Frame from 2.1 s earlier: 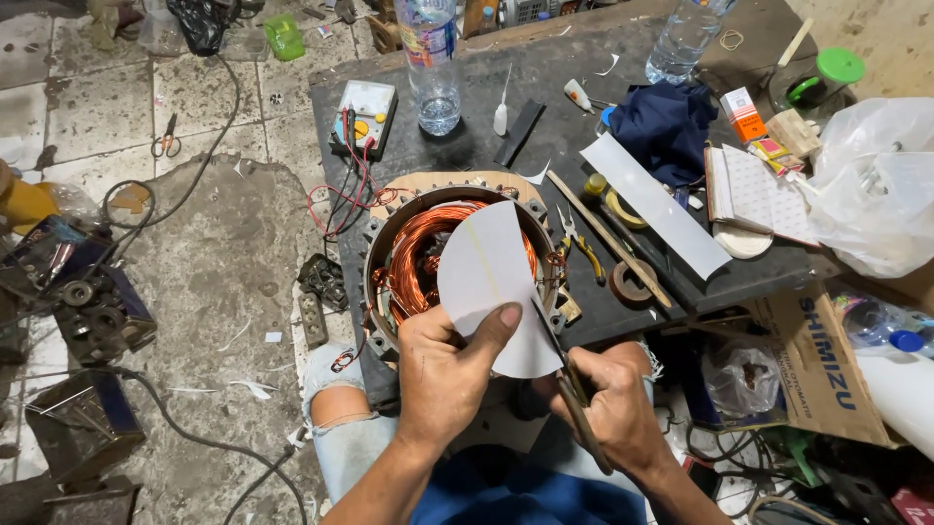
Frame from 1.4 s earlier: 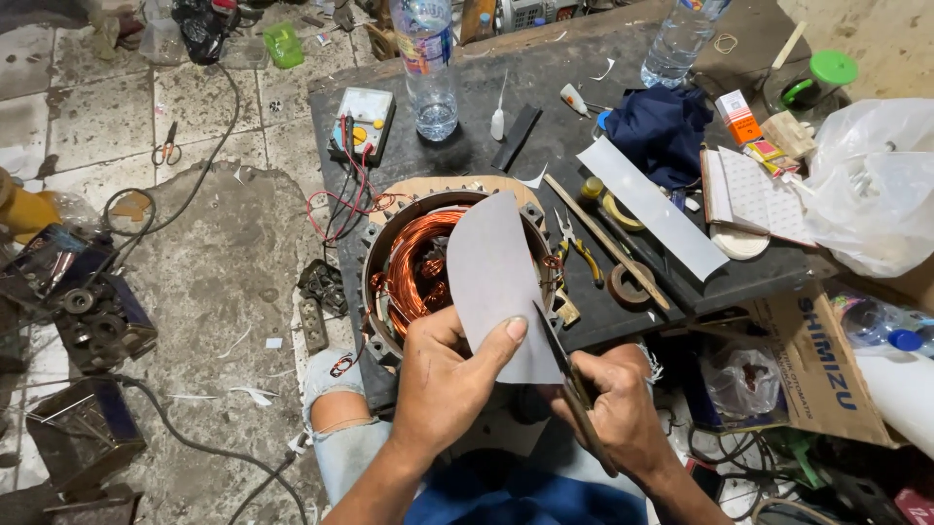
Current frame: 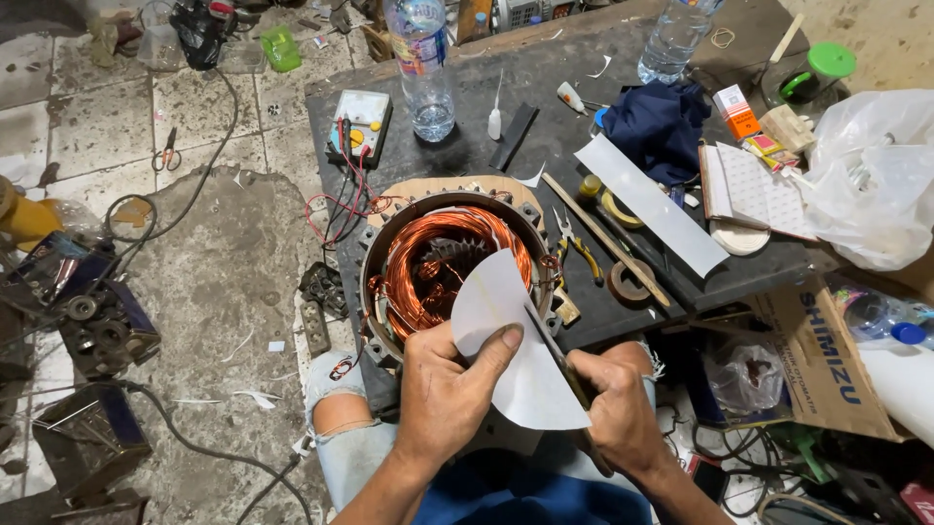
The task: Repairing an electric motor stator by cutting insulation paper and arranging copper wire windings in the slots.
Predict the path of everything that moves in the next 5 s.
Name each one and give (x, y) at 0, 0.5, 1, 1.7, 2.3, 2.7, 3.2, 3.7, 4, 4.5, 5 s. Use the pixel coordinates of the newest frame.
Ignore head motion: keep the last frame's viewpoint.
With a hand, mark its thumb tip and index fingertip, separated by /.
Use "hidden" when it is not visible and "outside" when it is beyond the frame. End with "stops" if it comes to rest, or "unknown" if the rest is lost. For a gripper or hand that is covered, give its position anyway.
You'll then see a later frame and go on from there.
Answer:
curved white insulation paper: (518, 347) (503, 332) (514, 371) (522, 383) (529, 397) (537, 409) (547, 420) (555, 432) (564, 441) (432, 327) (402, 295)
large metal scissors: (569, 376) (565, 375) (561, 381) (562, 379) (562, 379) (566, 379) (565, 377) (569, 381) (563, 364) (580, 360) (585, 294)
left hand: (516, 333)/(518, 349) (512, 326)/(485, 365) (493, 310)/(500, 314) (502, 319)/(497, 346) (499, 316)/(507, 326) (507, 322)/(512, 329) (515, 331)/(522, 340) (529, 341)/(534, 350) (542, 352)/(543, 361) (359, 297)/(359, 296) (313, 280)/(323, 274)
right hand: (536, 405)/(584, 407) (540, 395)/(574, 411) (535, 404)/(571, 416) (551, 390)/(576, 409) (531, 400)/(550, 414) (548, 395)/(576, 412) (536, 398)/(556, 413) (541, 389)/(557, 409) (550, 396)/(551, 401) (567, 375)/(595, 378) (592, 312)/(626, 322)

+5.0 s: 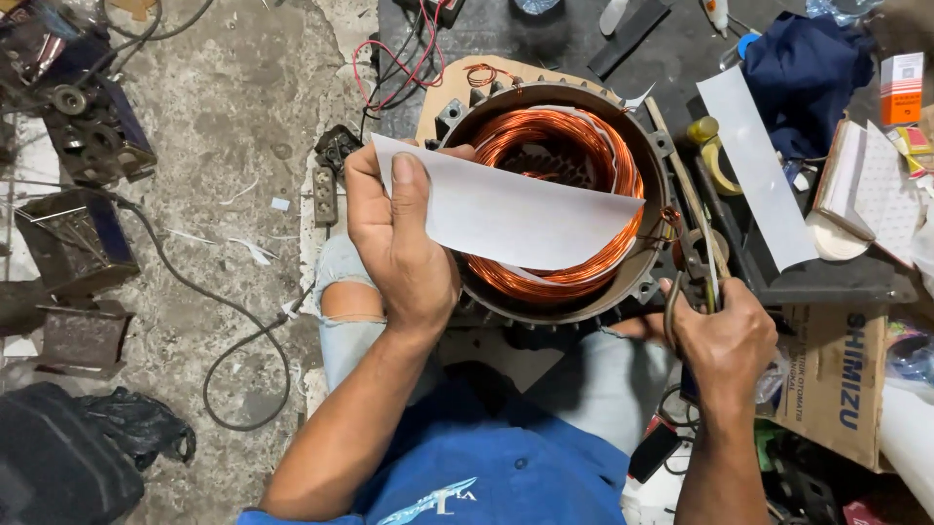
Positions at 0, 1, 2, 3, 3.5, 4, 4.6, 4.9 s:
curved white insulation paper: (508, 216) (503, 268) (817, 264) (626, 312) (624, 298) (725, 265) (813, 267) (771, 280)
large metal scissors: (698, 270) (684, 241) stops
left hand: (402, 162)/(409, 155) (405, 205)/(402, 199) (581, 201)/(583, 170) (467, 110)/(481, 84) (465, 121)/(473, 92) (439, 98)/(453, 89) (527, 204)/(540, 181) (537, 210)/(543, 202)
right hand: (668, 282)/(697, 302) (737, 255)/(737, 245) (857, 305)/(888, 314) (733, 282)/(681, 278) (725, 262)/(681, 271) (812, 225)/(764, 230) (897, 198)/(878, 226) (856, 227)/(835, 243)

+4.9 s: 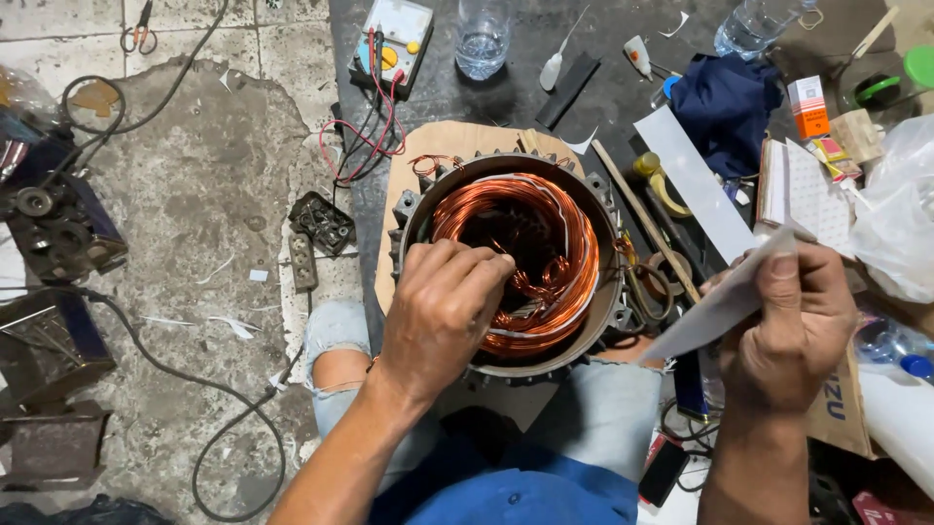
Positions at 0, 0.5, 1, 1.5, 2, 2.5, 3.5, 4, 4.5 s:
curved white insulation paper: (722, 303) (692, 326) (678, 338) (670, 334) (643, 287) (574, 300) (695, 289) (585, 345) (594, 358)
motor stator with copper windings: (511, 264) (533, 261) (540, 264) (529, 266) (502, 269) (470, 264) (498, 262) (522, 264) (537, 265)
left hand: (506, 269)/(509, 263) (519, 272)/(521, 271) (536, 287)/(539, 287) (522, 271)/(517, 276) (482, 268)/(484, 265) (476, 266)/(478, 264) (495, 303)/(497, 287) (461, 182)/(474, 177) (458, 197)/(473, 179)
right hand: (781, 250)/(769, 264) (699, 276)/(711, 269) (687, 294)/(691, 280) (693, 279)/(693, 260) (661, 231)/(666, 232) (566, 215)/(563, 225) (765, 226)/(710, 250) (638, 307)/(602, 319) (640, 350)/(608, 343)

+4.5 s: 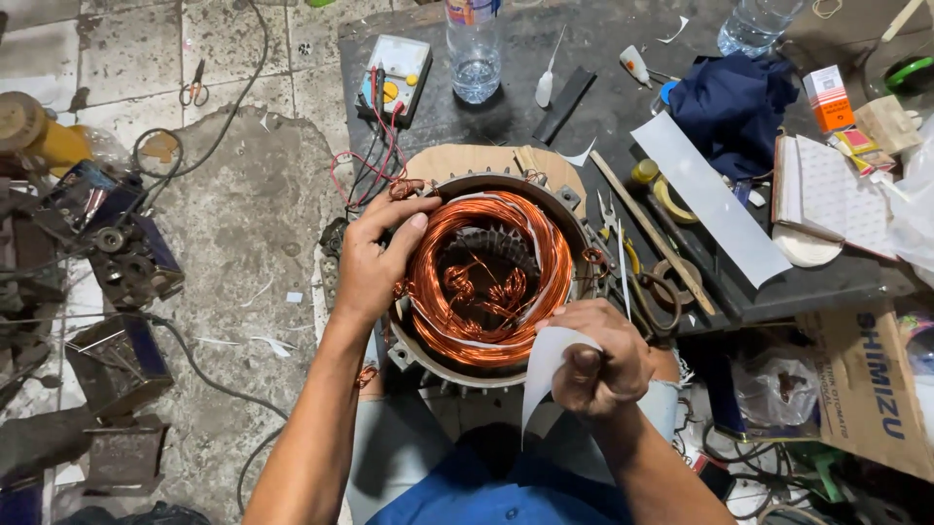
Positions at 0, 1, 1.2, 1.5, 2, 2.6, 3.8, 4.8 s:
curved white insulation paper: (544, 367) (575, 357) (578, 355) (574, 351) (588, 329) (651, 190) (566, 301) (558, 331)
motor stator with copper windings: (489, 279) (477, 283) (481, 281) (482, 279) (478, 280) (466, 284) stops
left hand: (421, 218)/(437, 200) (399, 234)/(424, 214) (399, 233)/(424, 214) (401, 230)/(427, 211) (399, 229)/(415, 210) (463, 290)/(462, 274) (459, 300)/(458, 292) (459, 301)/(466, 292)
right hand: (583, 359)/(564, 353) (644, 319)/(607, 325) (640, 321)/(604, 327) (636, 317)/(600, 326) (638, 283)/(615, 300) (740, 156)/(743, 158) (556, 235)/(558, 235) (557, 264)/(558, 264)

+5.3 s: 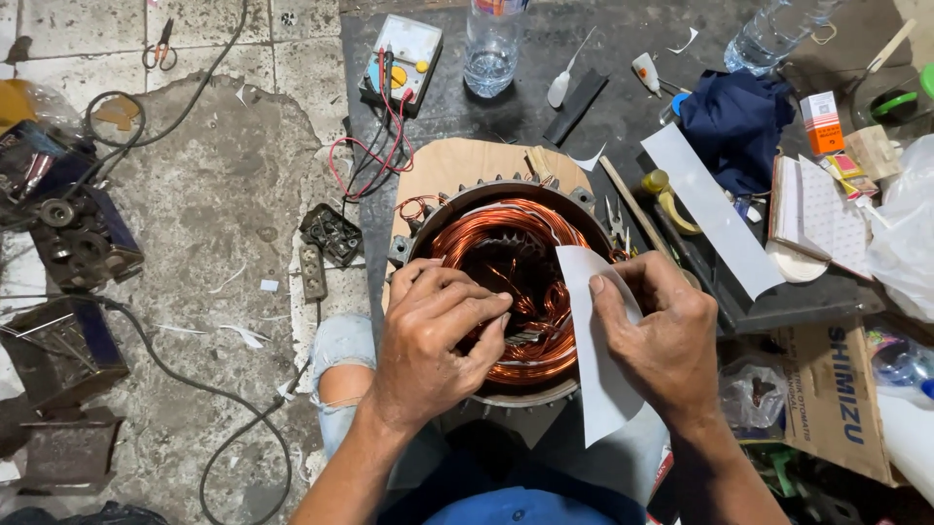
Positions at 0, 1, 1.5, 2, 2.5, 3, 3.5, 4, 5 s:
curved white insulation paper: (595, 347) (572, 392) (563, 385) (566, 397) (573, 398) (562, 381) (563, 387) (571, 399) (602, 382)
motor stator with copper windings: (506, 293) (513, 293) (523, 288) (526, 284) (534, 288) (529, 284) (531, 280) (530, 285) (515, 292)
left hand: (507, 314)/(512, 305) (501, 323)/(510, 312) (498, 312)/(507, 307) (484, 284)/(494, 260) (501, 293)/(487, 250) (489, 277)/(490, 252) (472, 255)/(499, 196) (465, 260)/(493, 201) (455, 239)/(491, 207)
right hand: (601, 279)/(606, 278) (555, 311)/(560, 307) (572, 319)/(578, 329) (580, 362)/(578, 363) (583, 362)/(583, 363) (579, 362)/(579, 358) (579, 365)/(578, 350) (586, 360)/(584, 358) (535, 330)/(565, 328)

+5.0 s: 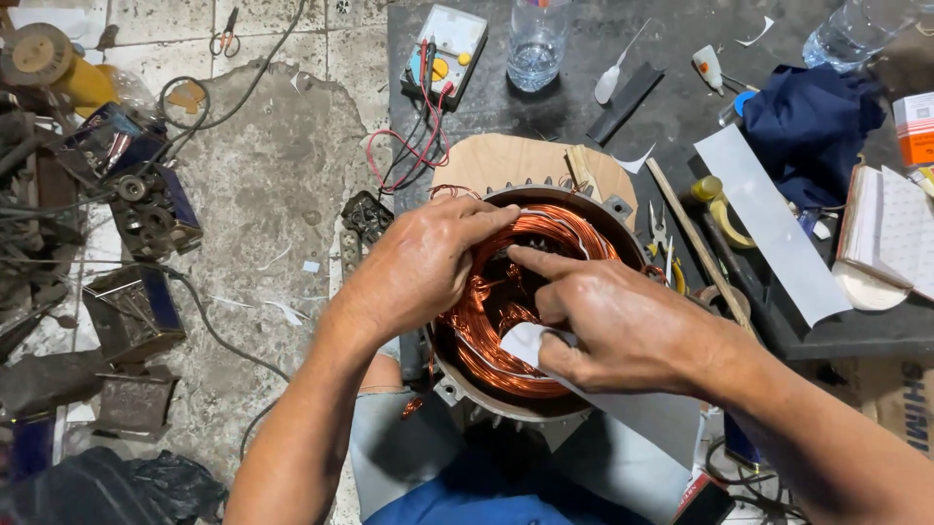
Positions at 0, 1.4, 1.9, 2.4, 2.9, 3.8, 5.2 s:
curved white insulation paper: (620, 405) (645, 389) (664, 405) (589, 369) (558, 358) (581, 368) (531, 347)
motor stator with copper windings: (536, 302) (528, 305) (530, 312) (514, 314) (479, 312) (499, 315) (474, 310)
left hand: (477, 242)/(517, 212) (474, 250)/(507, 220) (513, 269)/(511, 224) (518, 295)/(503, 305) (481, 300)/(485, 298) (465, 279)/(469, 279) (462, 291)/(472, 289)
right hand: (553, 343)/(586, 343) (663, 369)/(636, 335) (680, 338)/(692, 317) (595, 296)/(613, 305) (562, 282)/(560, 271) (548, 288)/(591, 219) (540, 278)/(560, 273)

